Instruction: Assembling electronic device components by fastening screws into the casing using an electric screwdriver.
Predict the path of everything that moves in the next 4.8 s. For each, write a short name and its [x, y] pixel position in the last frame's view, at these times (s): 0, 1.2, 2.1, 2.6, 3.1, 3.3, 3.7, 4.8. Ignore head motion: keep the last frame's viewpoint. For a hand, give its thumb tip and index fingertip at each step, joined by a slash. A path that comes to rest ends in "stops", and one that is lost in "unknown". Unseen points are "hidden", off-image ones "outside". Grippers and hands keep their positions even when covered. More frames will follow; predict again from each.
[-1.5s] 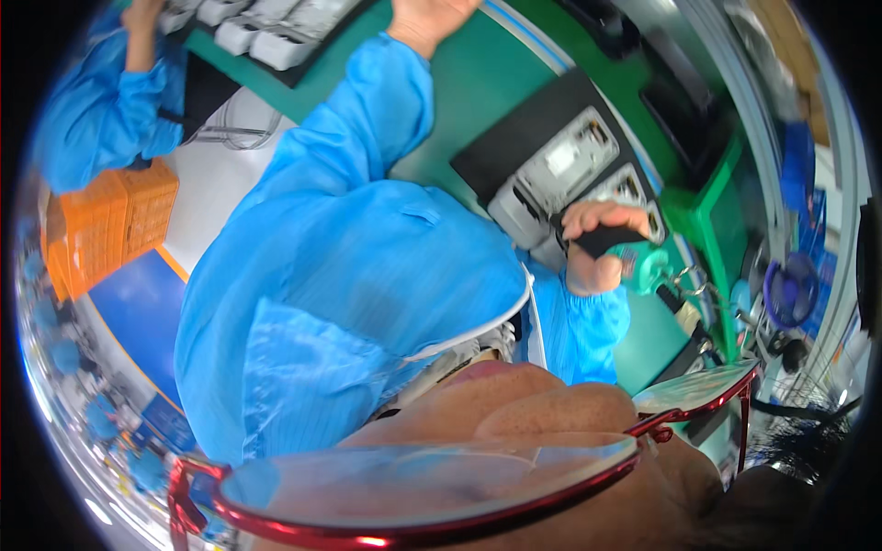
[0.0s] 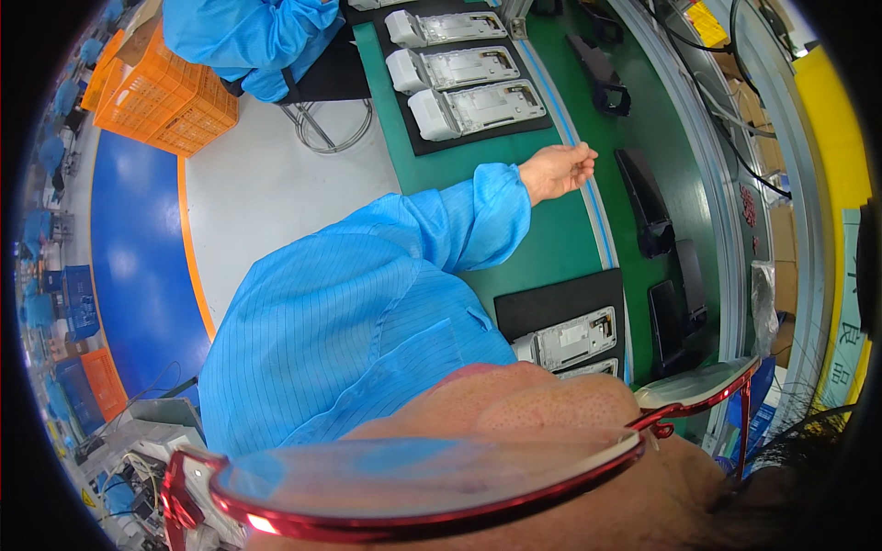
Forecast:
black and green electric screwdriver: hidden hidden [594, 496] [596, 496] [592, 519] [590, 511] [581, 507] [572, 185]
black tray with three white casings: [568, 344] [568, 344] [568, 344] [557, 385] [555, 414] [573, 387] stops
left hand: [583, 143]/[591, 157] [583, 155]/[582, 168] [583, 222]/[558, 231] [574, 217]/[549, 229] [594, 276]/[568, 286] [591, 296]/[564, 300] [577, 238]/[554, 248] [454, 140]/[431, 151]
right hand: [627, 467]/[640, 410] [645, 472]/[641, 427] [611, 532]/[623, 498] [609, 531]/[622, 501] outside/[611, 525] [591, 547]/[613, 520] [585, 532]/[602, 512] [574, 161]/[594, 161]

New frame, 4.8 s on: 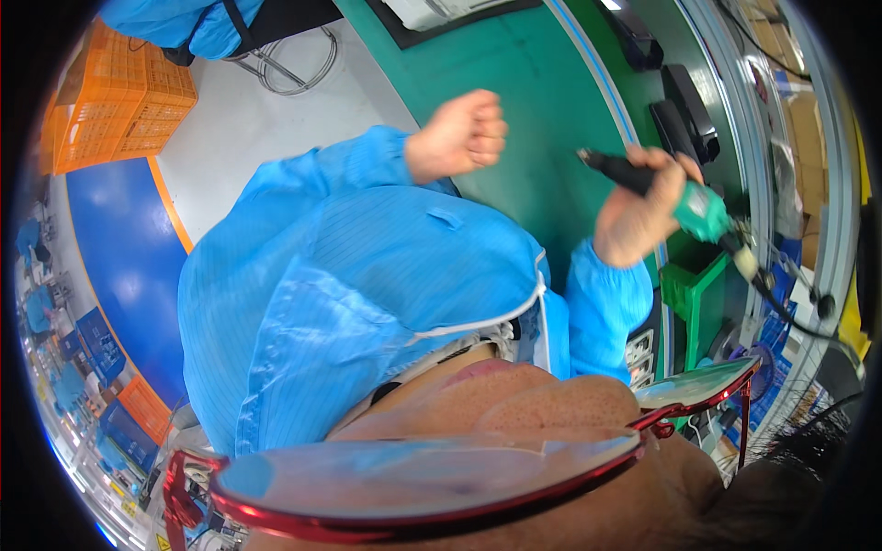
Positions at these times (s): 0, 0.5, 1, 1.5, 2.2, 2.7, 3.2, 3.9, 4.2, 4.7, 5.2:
black and green electric screwdriver: [656, 189] [504, 23] [494, 17] [592, 154] [578, 261] [591, 253] [591, 256] [651, 240] [662, 167] [658, 137] [662, 112]
black tray with three white casings: [448, 14] [434, 17] [427, 25] [445, 51] [483, 78] [475, 88] stops
left hand: [494, 101]/[467, 120] [326, 69]/[314, 96] [322, 55]/[310, 80] [280, 28]/[277, 56] outside outside [602, 178]/[571, 165] [575, 91]/[557, 94] [545, 55]/[536, 84] [529, 46]/[525, 76] [526, 39]/[513, 69]
right hand: [665, 166]/[679, 159] [487, 3]/outside [455, 10]/outside [578, 140]/[597, 124] [588, 247]/[614, 245] [605, 246]/[625, 241] [600, 257]/[618, 246] [692, 287]/[708, 248] [714, 220]/[724, 166] [719, 175]/[729, 128] [729, 146]/[728, 96]

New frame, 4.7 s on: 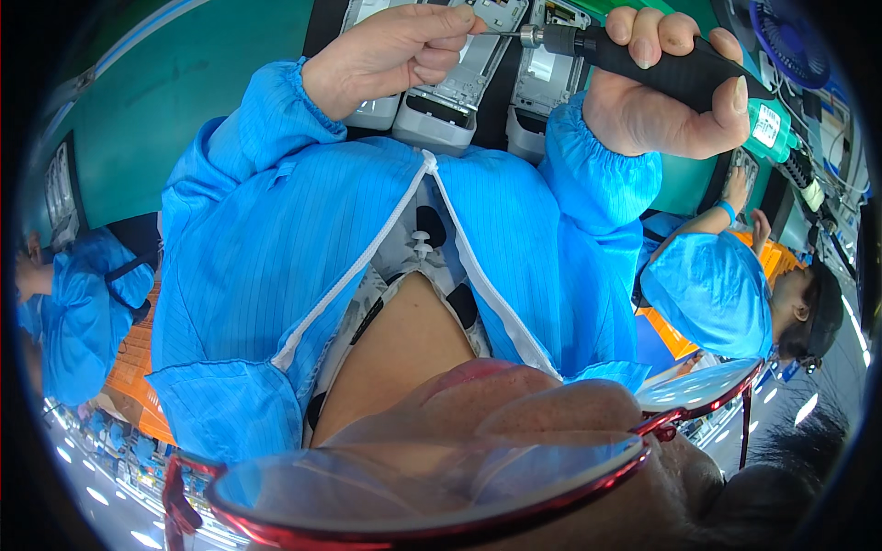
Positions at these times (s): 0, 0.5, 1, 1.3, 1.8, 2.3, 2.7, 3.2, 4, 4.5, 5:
black and green electric screwdriver: [682, 76] [697, 86] [699, 94] [695, 82] [701, 116] [668, 154] [662, 132] [649, 99] [646, 36] [675, 95] [658, 94]
left hand: [459, 8]/[479, 36] [453, 8]/[469, 44] [470, 10]/[464, 60] [469, 13]/[470, 58] [470, 1]/[486, 29] outside/[461, 1] outside outside [434, 22]/[446, 60] [448, 22]/[453, 73] [454, 20]/[446, 77]
right hand: [753, 103]/[746, 45] [772, 124]/[751, 41] [781, 150]/[771, 60] [779, 128]/[760, 40] [765, 162]/[759, 93] [687, 157]/[691, 125] [677, 130]/[681, 100] [675, 98]/[665, 73] [740, 59]/outside [767, 129]/[732, 37] [758, 143]/[732, 38]

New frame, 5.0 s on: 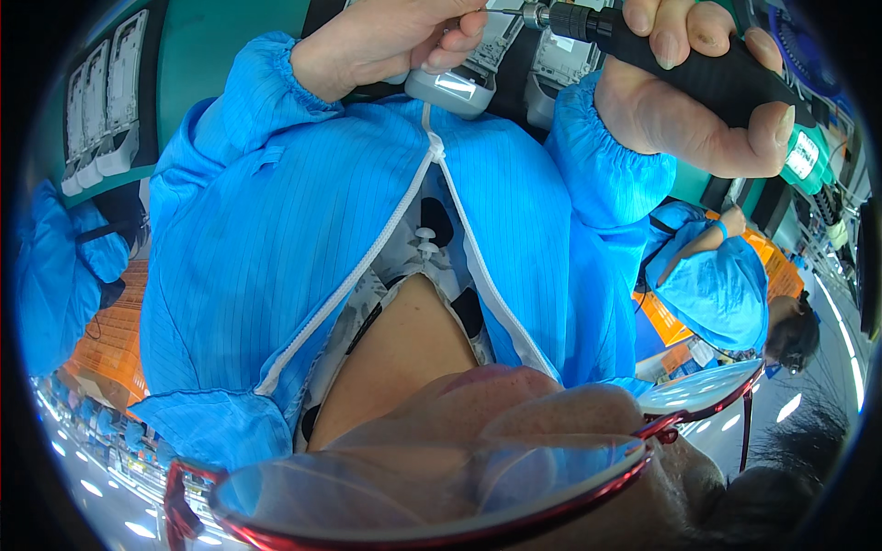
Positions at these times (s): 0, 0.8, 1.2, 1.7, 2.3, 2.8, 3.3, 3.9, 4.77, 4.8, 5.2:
black and green electric screwdriver: [710, 76] [709, 73] [627, 77] [585, 70] [541, 83] hidden hidden hidden outside outside outside
left hand: outside/[466, 39] outside outside outside outside outside outside outside outside outside outside
right hand: [807, 145]/[788, 36] [773, 143]/[767, 46] [640, 83]/[625, 38] [593, 61]/[591, 21] [511, 91]/[533, 54] [579, 55]/[567, 26] [604, 61]/[597, 32] outside outside outside unknown

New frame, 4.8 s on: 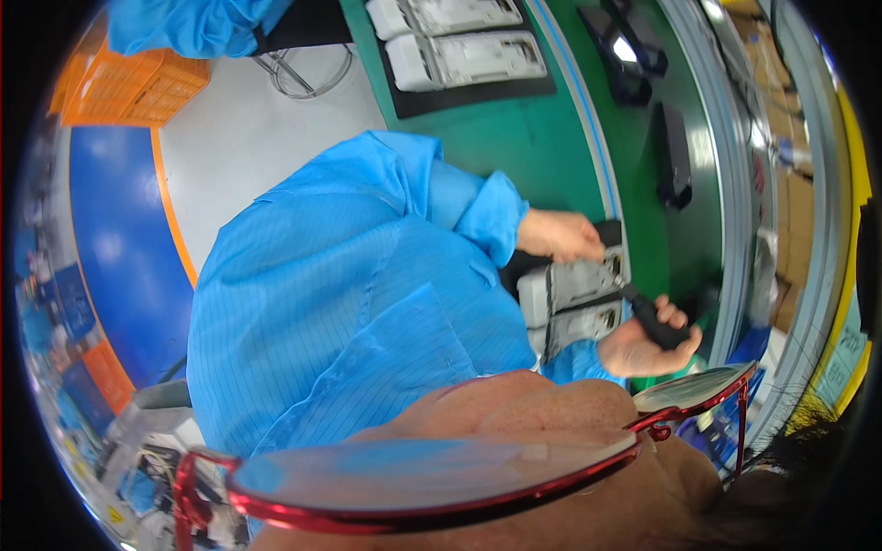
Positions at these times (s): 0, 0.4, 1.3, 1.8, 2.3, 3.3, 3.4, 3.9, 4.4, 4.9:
black and green electric screwdriver: [657, 324] [669, 325] [662, 330] [610, 361] [607, 353] [597, 354] [596, 373] [603, 442] [608, 446] [589, 510]
black tray with three white casings: [572, 306] [572, 306] [572, 306] [572, 306] [572, 306] [572, 306] [572, 306] [586, 427] [581, 417] [588, 434]
left hand: [602, 259]/[591, 266] [598, 236]/[586, 256] [597, 243]/[583, 260] [590, 189]/[574, 199] [590, 191]/[574, 200] [585, 214]/[565, 223] [592, 243]/[572, 249] [610, 339]/[597, 340] [588, 370]/[593, 360] [588, 377]/[594, 366]
right hand: [694, 344]/[693, 330] [697, 347]/[697, 323] [687, 343]/[694, 318] [619, 364]/[633, 342] [616, 355]/[629, 336] [591, 321]/[608, 327] [593, 343]/[608, 348] [615, 434]/[620, 427] [619, 442]/[622, 432] [588, 538]/[610, 520]

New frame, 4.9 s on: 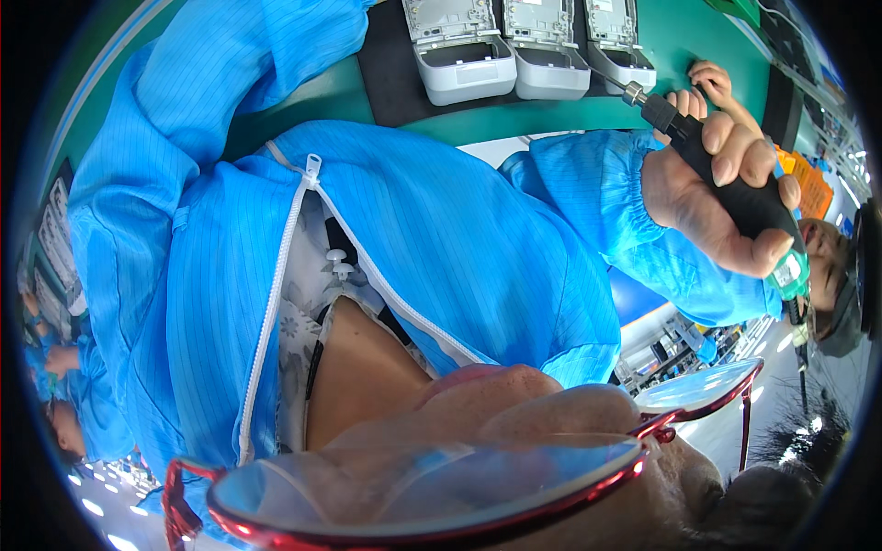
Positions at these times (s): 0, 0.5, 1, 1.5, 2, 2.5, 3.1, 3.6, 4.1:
black and green electric screwdriver: [733, 182] [703, 119] [165, 41] [42, 199] [49, 168] outside [714, 56] [711, 16] [763, 80]
black tray with three white casings: [517, 52] [770, 111] stops
black tray with three white casings: [58, 248] [58, 248] [58, 248] [100, 218] [104, 219] [221, 147] [372, 115] [390, 23] [390, 23]
left hand: outside outside [184, 105]/[165, 166] [145, 244]/[161, 279] [121, 308]/[145, 322] [94, 221]/[118, 252] [113, 110]/[148, 137] outside outside
right hand: [777, 256]/[792, 195] [768, 151]/[759, 104] unknown

